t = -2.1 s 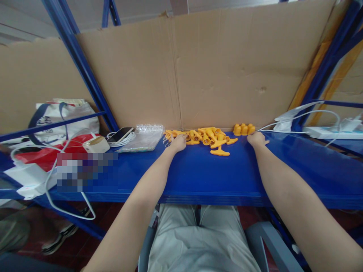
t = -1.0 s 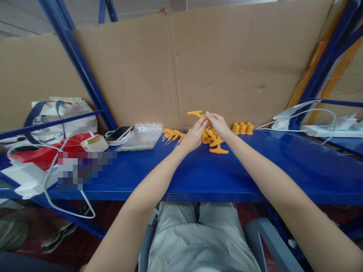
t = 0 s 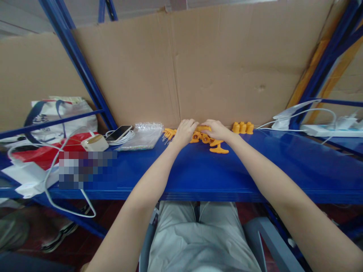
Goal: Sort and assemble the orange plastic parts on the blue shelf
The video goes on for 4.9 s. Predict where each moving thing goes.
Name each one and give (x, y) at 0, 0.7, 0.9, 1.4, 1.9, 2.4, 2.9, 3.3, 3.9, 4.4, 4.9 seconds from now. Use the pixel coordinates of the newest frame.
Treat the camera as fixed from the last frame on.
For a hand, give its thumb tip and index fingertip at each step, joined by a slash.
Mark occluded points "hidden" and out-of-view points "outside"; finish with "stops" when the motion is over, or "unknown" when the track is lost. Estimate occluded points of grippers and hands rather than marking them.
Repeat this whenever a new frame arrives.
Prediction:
orange T-handle corkscrew: (192, 126) (185, 124) (185, 125) (191, 131) (191, 129) (192, 128) (177, 129) (174, 126) (178, 131) stops
orange flared corkscrew sleeve: (204, 128) (205, 127) (204, 128) (202, 128) (203, 128) (216, 119) (243, 134) (238, 131) stops
left hand: (191, 128)/(198, 125) (190, 131)/(197, 130) (192, 131)/(196, 132) (195, 130)/(197, 133) (195, 131)/(197, 133) (195, 127)/(195, 131) (182, 129)/(185, 130) (178, 129)/(183, 127) (182, 138)/(186, 136) (182, 141)/(186, 137) (181, 141)/(185, 137)
right hand: (201, 130)/(198, 127) (200, 130)/(198, 128) (202, 130)/(199, 127) (204, 128)/(199, 127) (204, 129)/(200, 128) (218, 120)/(214, 118) (239, 132)/(242, 131) (237, 135)/(240, 135) stops

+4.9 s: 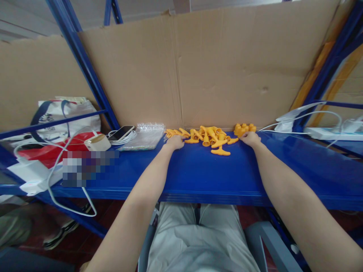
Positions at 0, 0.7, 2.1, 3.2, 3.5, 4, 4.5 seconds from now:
orange T-handle corkscrew: (192, 141) (192, 141) (192, 141) (176, 121) (183, 120) (189, 122) (188, 126)
orange flared corkscrew sleeve: (193, 134) (193, 134) (193, 133) (191, 116) (197, 119) (201, 126) (201, 126)
left hand: (182, 142)/(187, 138) (185, 142)/(188, 140) (196, 143)/(194, 141) (168, 114)/(176, 117) (178, 112)/(185, 117) (185, 114)/(191, 120) (184, 121)/(191, 123)
right hand: (238, 137)/(241, 138) (238, 137)/(239, 138) (238, 137)/(239, 138) (224, 120)/(224, 114) (206, 125)/(203, 116) (204, 127)/(202, 125) (203, 128)/(201, 124)

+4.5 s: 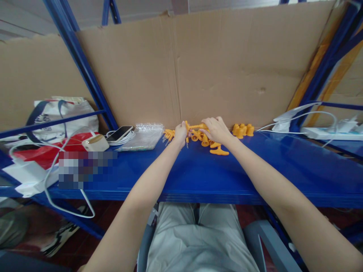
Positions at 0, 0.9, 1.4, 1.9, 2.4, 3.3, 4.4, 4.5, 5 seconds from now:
orange T-handle corkscrew: (187, 126) (176, 124) (170, 123) (171, 127) (181, 130) (183, 132) hidden hidden hidden
orange flared corkscrew sleeve: (200, 126) (250, 125) (249, 132) (246, 132) stops
right hand: (202, 128)/(200, 124) (245, 126)/(248, 124) (249, 136)/(249, 133) (247, 137)/(245, 136) (245, 136)/(245, 136) (246, 135)/(246, 135) (246, 135)/(246, 135) (246, 135)/(246, 135) (249, 133)/(248, 133)

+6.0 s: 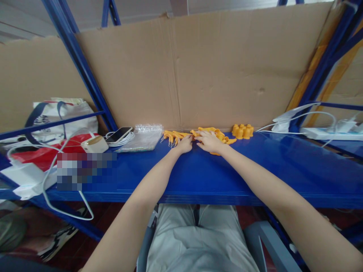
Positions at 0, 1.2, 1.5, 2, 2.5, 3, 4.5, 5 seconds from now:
orange T-handle corkscrew: (191, 138) (187, 121) (184, 122) (192, 132) (193, 133) (194, 132) (184, 133) (185, 134)
orange flared corkscrew sleeve: (197, 138) (202, 124) (202, 124) (203, 130) (202, 130) (203, 128) (255, 133) (251, 132)
left hand: (190, 143)/(194, 138) (195, 132)/(204, 124) (190, 129)/(196, 125) (195, 133)/(196, 135) (195, 133)/(195, 136) (197, 132)/(198, 134) (187, 132)/(188, 133) (187, 132)/(188, 133)
right hand: (197, 143)/(194, 139) (200, 118)/(204, 124) (197, 122)/(200, 124) (203, 133)/(200, 131) (202, 132)/(200, 129) (207, 127)/(201, 127) (252, 136)/(252, 133) (249, 134)/(248, 129)

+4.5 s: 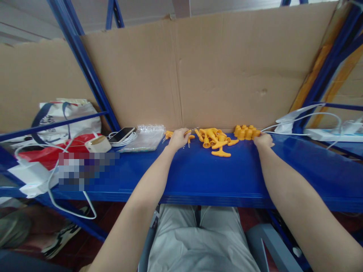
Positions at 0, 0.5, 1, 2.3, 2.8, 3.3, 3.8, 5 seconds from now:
orange flared corkscrew sleeve: hidden hidden hidden hidden hidden (199, 134) (199, 134) (208, 128)
left hand: (189, 132)/(190, 133) (189, 133)/(190, 134) (189, 133)/(190, 134) (186, 140)/(191, 138) (189, 141)/(192, 139) (190, 142)/(194, 135) (196, 145)/(199, 141) (203, 137)/(206, 136)
right hand: (254, 137)/(255, 134) (251, 135)/(250, 129) (248, 132)/(249, 132) (247, 132)/(249, 131) (247, 131)/(250, 130) (248, 131)/(249, 130) (247, 131)/(249, 131) (211, 127)/(204, 118)

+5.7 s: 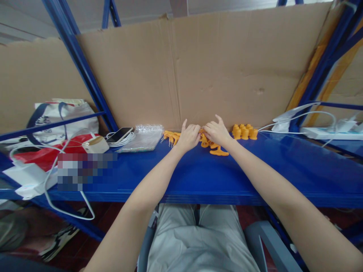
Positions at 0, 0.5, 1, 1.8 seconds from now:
left hand: (199, 132)/(200, 132) (196, 133)/(196, 134) (197, 133)/(194, 136) (197, 134)/(194, 139)

